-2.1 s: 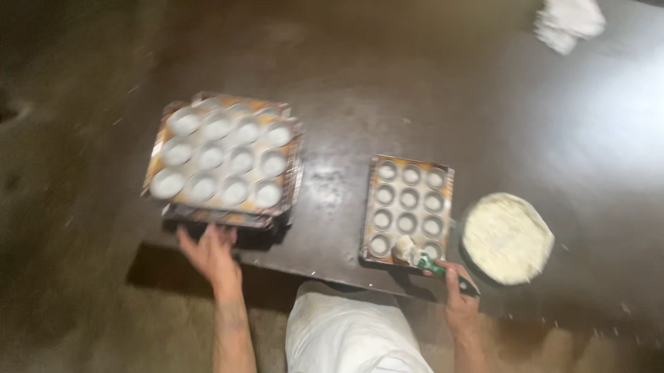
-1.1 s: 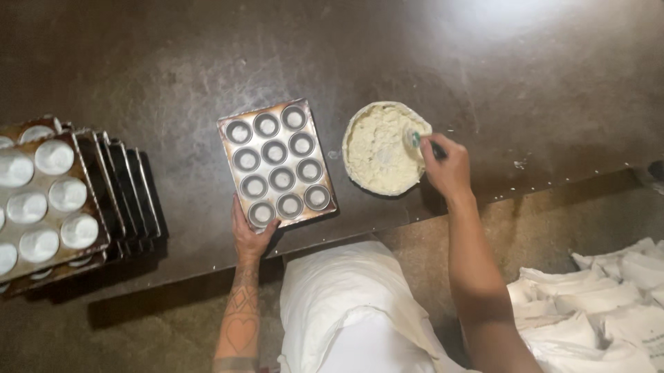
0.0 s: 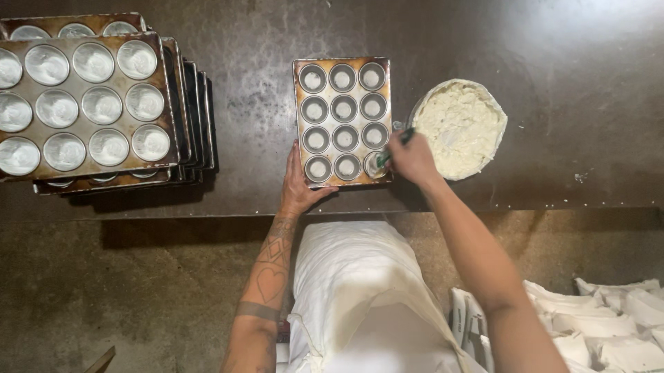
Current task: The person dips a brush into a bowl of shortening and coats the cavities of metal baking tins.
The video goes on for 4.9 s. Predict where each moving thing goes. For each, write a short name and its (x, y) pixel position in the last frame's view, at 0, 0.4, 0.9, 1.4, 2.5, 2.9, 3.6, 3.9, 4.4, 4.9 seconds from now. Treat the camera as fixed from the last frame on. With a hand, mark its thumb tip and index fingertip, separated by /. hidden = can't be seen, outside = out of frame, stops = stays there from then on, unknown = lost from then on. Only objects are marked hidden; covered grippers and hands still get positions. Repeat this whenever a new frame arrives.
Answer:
green-handled pastry brush: (387, 155) (462, 166) (493, 138) (361, 182) (505, 129) (428, 155) (326, 160) (376, 173) (495, 136) (411, 161)
left hand: (338, 190)/(294, 142) (337, 190)/(295, 143) (334, 189)/(297, 143) (332, 192)/(293, 148) (329, 191)/(293, 150) (332, 193)/(294, 150) (328, 196)/(288, 150) (329, 196)/(289, 149) (320, 187)/(288, 151) (329, 194)/(291, 153)
right hand: (387, 141)/(388, 147) (495, 170)/(477, 167) (499, 131)/(500, 133) (385, 201)/(364, 193) (512, 122)/(511, 123) (440, 169)/(435, 159) (323, 146)/(326, 157) (403, 178)/(388, 171) (506, 130)/(503, 130) (430, 183)/(417, 168)

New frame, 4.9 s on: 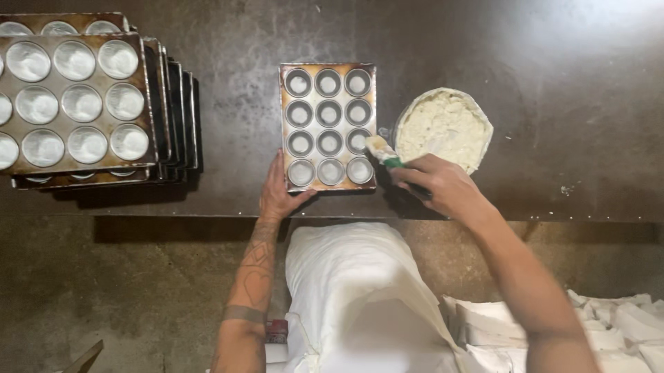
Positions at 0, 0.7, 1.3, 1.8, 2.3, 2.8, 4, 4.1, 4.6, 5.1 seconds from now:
green-handled pastry brush: (392, 162) (380, 144) (461, 140) (357, 159) (327, 130) (436, 150) (305, 166) (293, 164) (309, 139) (477, 136)
left hand: (316, 193)/(279, 151) (315, 194)/(278, 153) (313, 191)/(277, 152) (312, 195)/(273, 150) (310, 197)/(272, 152) (311, 198)/(276, 153) (305, 199)/(266, 156) stops
right hand: (410, 183)/(397, 169) (406, 139)/(391, 140) (466, 136)/(462, 138) (383, 184)/(362, 167) (316, 130)/(324, 131) (449, 155)/(445, 148) (336, 186)/(309, 176) (316, 184)/(304, 175) (320, 121)/(312, 131) (494, 135)/(485, 137)

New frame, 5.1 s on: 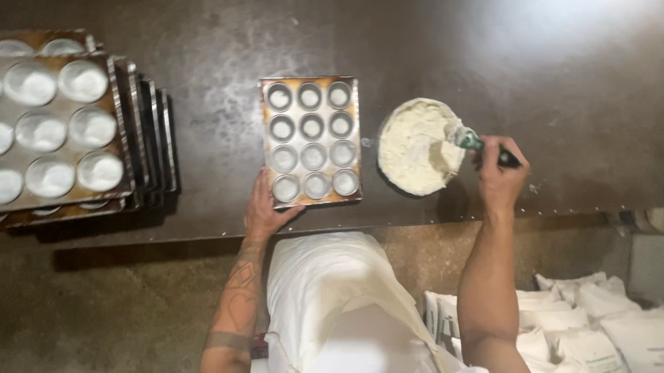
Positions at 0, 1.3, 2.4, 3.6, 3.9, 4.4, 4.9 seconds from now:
green-handled pastry brush: (474, 143) (353, 115) (419, 149) (432, 150) (445, 144) (357, 147) (281, 143)
right hand: (491, 142)/(481, 144) (357, 96)/(356, 112) (428, 151)/(426, 145) (453, 147)/(439, 143) (454, 137)/(449, 142) (374, 168)/(367, 154) (288, 154)/(284, 145)

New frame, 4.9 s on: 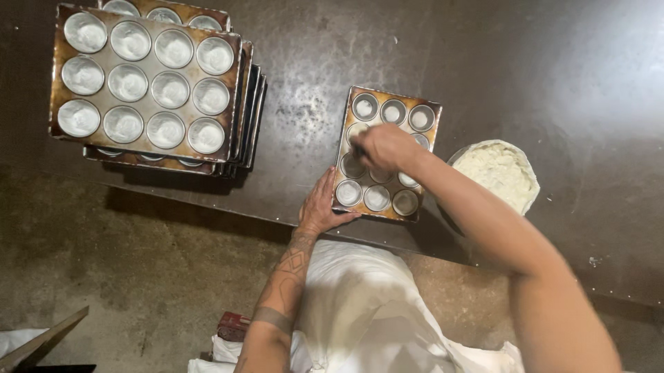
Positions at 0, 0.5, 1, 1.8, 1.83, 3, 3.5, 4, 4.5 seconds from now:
green-handled pastry brush: (360, 145) (393, 145) (517, 182) (420, 126) (418, 124) (503, 175) (425, 136) (399, 104) (510, 169)
right hand: (364, 157)/(362, 147) (419, 151)/(404, 147) (529, 177)/(522, 179) (434, 144)/(423, 134) (429, 139)/(421, 129) (511, 175)/(506, 176) (440, 161)/(431, 140) (402, 84)/(409, 99) (543, 179)/(524, 171)

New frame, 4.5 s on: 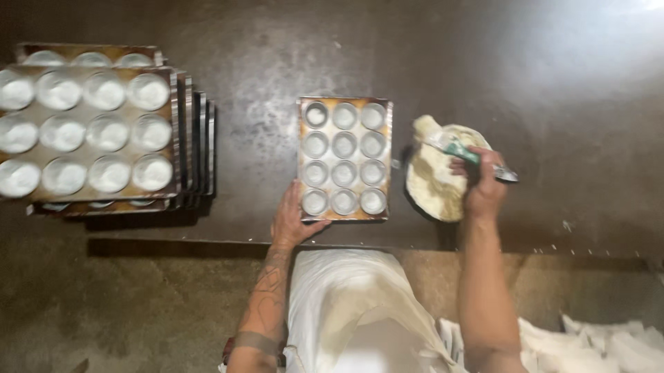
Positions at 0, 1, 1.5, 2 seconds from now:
green-handled pastry brush: (460, 151) (345, 138) (316, 99) (390, 181)
right hand: (490, 156)/(473, 151) (363, 163)/(347, 149) (309, 85)/(320, 93) (424, 180)/(406, 183)

